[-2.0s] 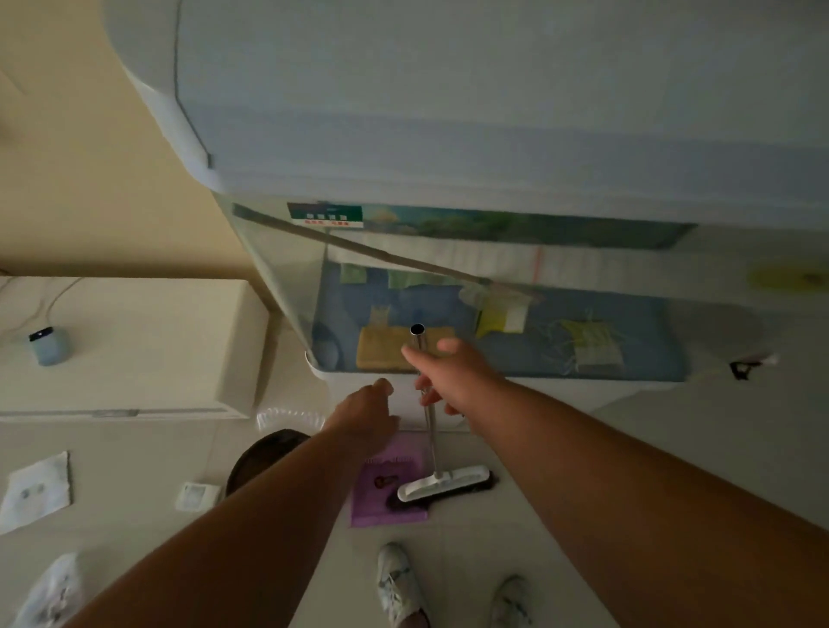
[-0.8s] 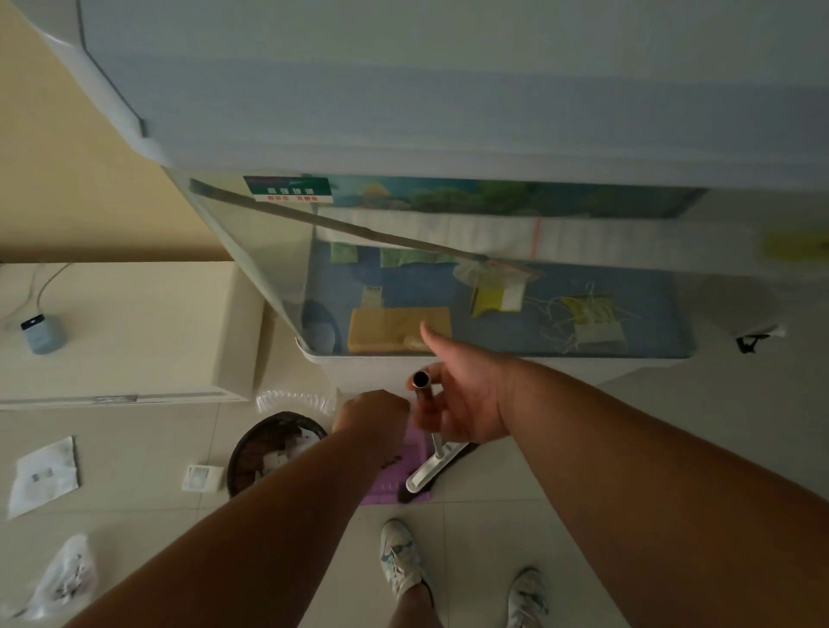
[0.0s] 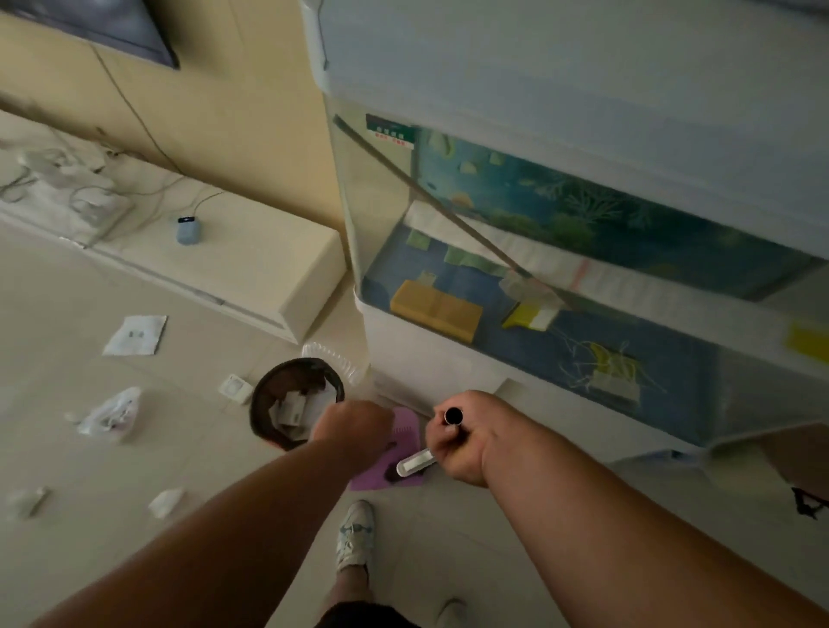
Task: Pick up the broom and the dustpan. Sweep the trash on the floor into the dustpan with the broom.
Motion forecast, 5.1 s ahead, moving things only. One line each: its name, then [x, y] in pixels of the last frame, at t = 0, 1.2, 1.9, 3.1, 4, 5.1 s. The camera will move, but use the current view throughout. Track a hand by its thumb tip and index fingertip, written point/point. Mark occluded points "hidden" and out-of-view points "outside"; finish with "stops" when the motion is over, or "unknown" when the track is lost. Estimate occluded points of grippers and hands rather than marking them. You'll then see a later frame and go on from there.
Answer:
broom with white head and metal handle: [420, 460] outside outside [20, 602] outside outside
pink long-handled dustpan: [391, 453] outside outside outside outside outside
folded white tissue scrap: [166, 502] [166, 502] [166, 502] [166, 502] hidden outside
left hand: [376, 423]/[374, 422] outside outside outside outside outside
right hand: [438, 423]/[445, 414] outside outside outside outside outside

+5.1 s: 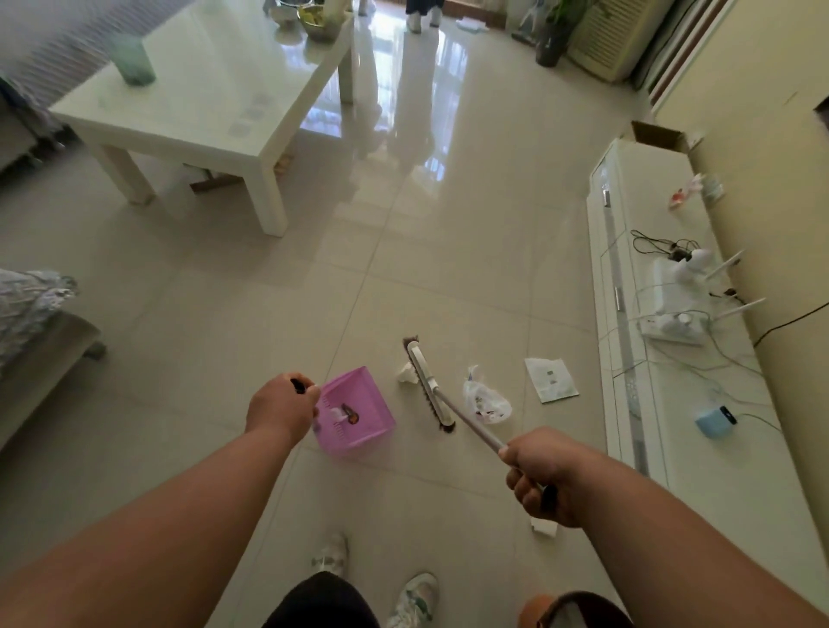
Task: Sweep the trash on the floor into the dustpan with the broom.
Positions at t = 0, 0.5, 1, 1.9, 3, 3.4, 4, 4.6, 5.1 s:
broom with white head and metal handle: [447, 403] [439, 320] [381, 308] [445, 287] [498, 336] [506, 330] [611, 325] [636, 340] [595, 341]
pink long-handled dustpan: [352, 412] [355, 349] [350, 325] [390, 312] [449, 333] [449, 334] [509, 328] [542, 336] [539, 335]
crumpled white plastic bag: [486, 400] [486, 400] [486, 400] [458, 296] [470, 323] [465, 339] [522, 333] [554, 342] [550, 338]
flat white packet: [551, 379] [551, 379] [551, 379] [551, 379] [551, 379] [551, 379] [551, 379] [599, 329] [569, 335]
folded white tissue scrap: [338, 416] [344, 351] [343, 322] [387, 313] hidden hidden hidden hidden hidden
crumpled white tissue ball: [407, 374] [407, 374] [359, 300] [399, 311] hidden hidden hidden hidden hidden
left hand: [317, 389]/[314, 398] [323, 331]/[324, 335] [329, 312]/[330, 316] [367, 302]/[367, 307] [432, 318]/[435, 321] [427, 319]/[430, 322] [485, 314]/[489, 316] [520, 312]/[527, 314] [518, 312]/[526, 313]
right hand: [508, 459]/[497, 469] [483, 371]/[473, 373] [429, 356]/[421, 352] [499, 354]/[488, 347] [545, 394]/[531, 402] [563, 384]/[550, 386] [666, 385]/[650, 388] [671, 397]/[665, 394] [660, 392]/[644, 392]

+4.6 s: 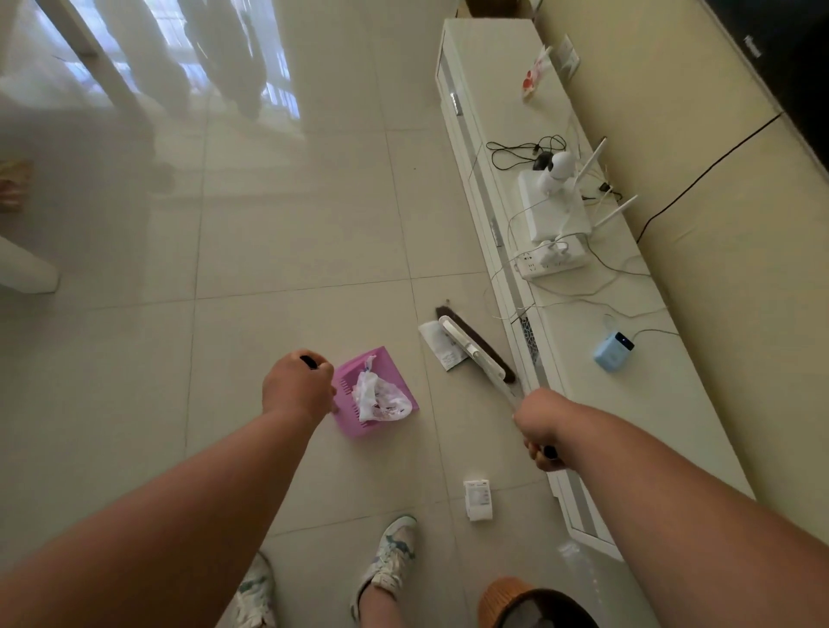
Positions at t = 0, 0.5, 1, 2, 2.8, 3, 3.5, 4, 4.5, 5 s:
broom with white head and metal handle: [482, 359] [420, 396] [454, 351] [386, 361] [453, 476] [497, 528] [503, 552] [428, 490] [436, 511] [471, 589]
pink long-handled dustpan: [360, 395] [356, 394] [358, 389] [345, 372] [360, 418] [372, 441] [403, 459] [397, 462] [389, 461] [407, 508]
crumpled white plastic bag: [380, 398] [374, 392] [382, 391] [363, 388] [366, 450] [383, 470] [419, 489] [399, 480] [395, 482] [414, 542]
flat white packet: [442, 343] [395, 379] [408, 359] [376, 368] [415, 436] [431, 467] [451, 477] hidden hidden hidden
left hand: [320, 371]/[330, 372] [319, 370]/[329, 370] [317, 372]/[327, 373] [311, 364]/[318, 367] [338, 384]/[345, 391] [356, 401]/[363, 409] [385, 414]/[389, 426] [383, 426]/[387, 438] [373, 420]/[379, 429] [413, 441]/[415, 458]
right hand: [538, 432]/[527, 436] [514, 455]/[497, 454] [551, 419]/[536, 405] [454, 440]/[442, 432] outside/[486, 615] outside outside outside outside outside

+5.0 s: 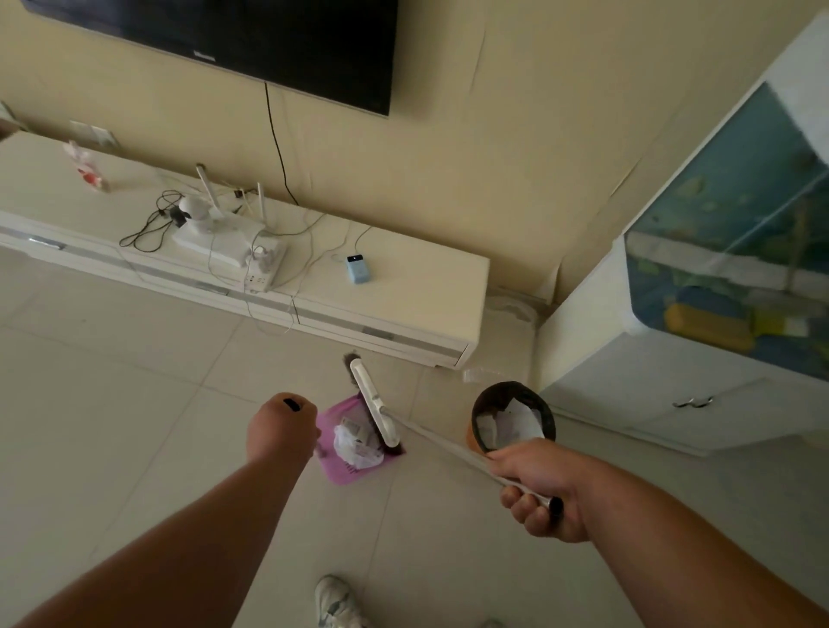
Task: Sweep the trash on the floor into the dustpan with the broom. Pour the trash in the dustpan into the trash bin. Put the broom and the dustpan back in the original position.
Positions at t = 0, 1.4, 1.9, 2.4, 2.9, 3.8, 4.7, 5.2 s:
broom with white head and metal handle: [392, 416] [768, 513] outside outside outside outside outside outside
pink long-handled dustpan: [342, 443] [567, 465] [634, 444] [621, 407] [632, 397] [701, 435] [824, 502] [783, 457]
crumpled white plastic bag: [356, 442] [658, 513] [701, 494] [711, 506] [506, 428] stops
left hand: [302, 417]/[315, 422] [621, 449]/[619, 456] [694, 442]/[685, 448] [690, 465]/[670, 463] [707, 498]/[686, 488] [804, 515]/[776, 505] outside outside
right hand: [491, 465]/[482, 472] outside outside outside outside outside outside outside

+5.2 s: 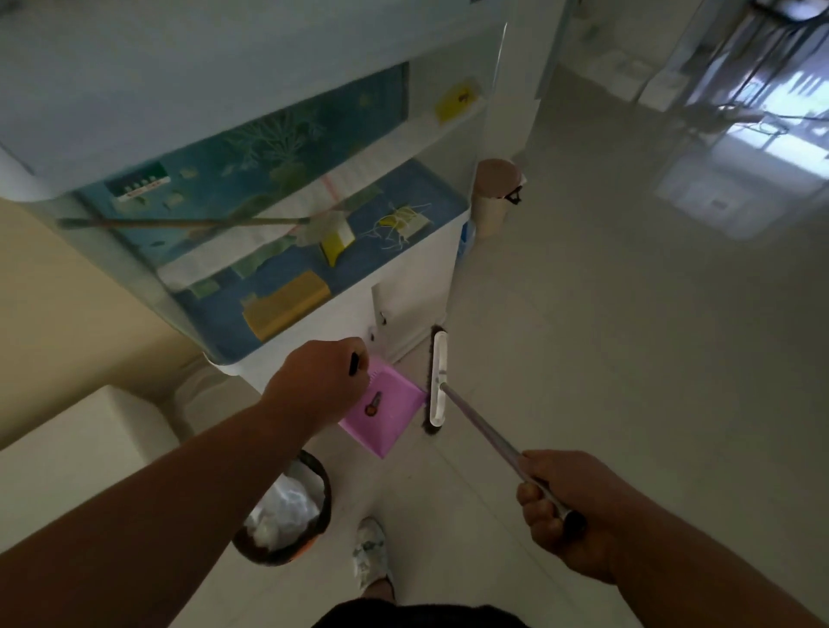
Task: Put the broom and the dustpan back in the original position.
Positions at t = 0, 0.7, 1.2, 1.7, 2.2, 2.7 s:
broom with white head and metal handle: [451, 395] [430, 369] [400, 386] [347, 395] [310, 391] [326, 360]
pink long-handled dustpan: [378, 404] [368, 403] [357, 399] [337, 397] stops
left hand: [359, 367]/[360, 369] [341, 347]/[347, 348] [322, 328]/[326, 322] [284, 353]/[279, 337] [264, 380]/[259, 367] [265, 388]/[260, 376]
right hand: [525, 469]/[524, 473] [471, 408]/[472, 402] [440, 401]/[435, 399] [369, 402]/[364, 399] [337, 353]/[327, 354] [314, 274]/[307, 290]

